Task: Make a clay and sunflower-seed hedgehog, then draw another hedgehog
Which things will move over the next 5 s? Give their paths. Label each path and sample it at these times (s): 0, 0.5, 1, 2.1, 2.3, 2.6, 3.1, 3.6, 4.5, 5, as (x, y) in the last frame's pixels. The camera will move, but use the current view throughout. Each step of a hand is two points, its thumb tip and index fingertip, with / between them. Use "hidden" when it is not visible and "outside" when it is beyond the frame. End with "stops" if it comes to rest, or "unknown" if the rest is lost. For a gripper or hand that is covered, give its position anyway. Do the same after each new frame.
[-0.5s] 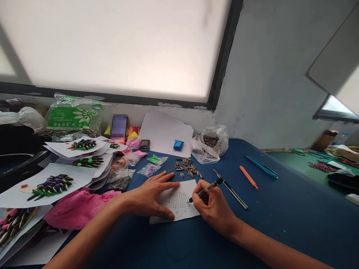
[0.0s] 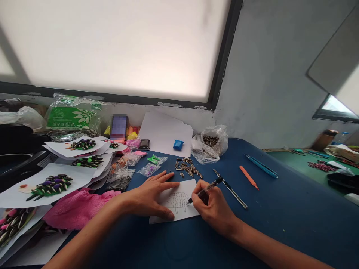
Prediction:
black pen: (205, 189) (206, 189) (207, 187) (206, 188) (209, 183) (210, 175) (207, 176) (206, 181) (203, 174) (204, 175)
right hand: (193, 196)/(196, 201) (193, 197)/(197, 201) (196, 194)/(200, 198) (195, 196)/(199, 200) (197, 188)/(201, 194) (201, 177)/(207, 188) (208, 187)/(209, 186) (211, 187)/(209, 187) (206, 182)/(201, 186) (191, 203)/(186, 192)

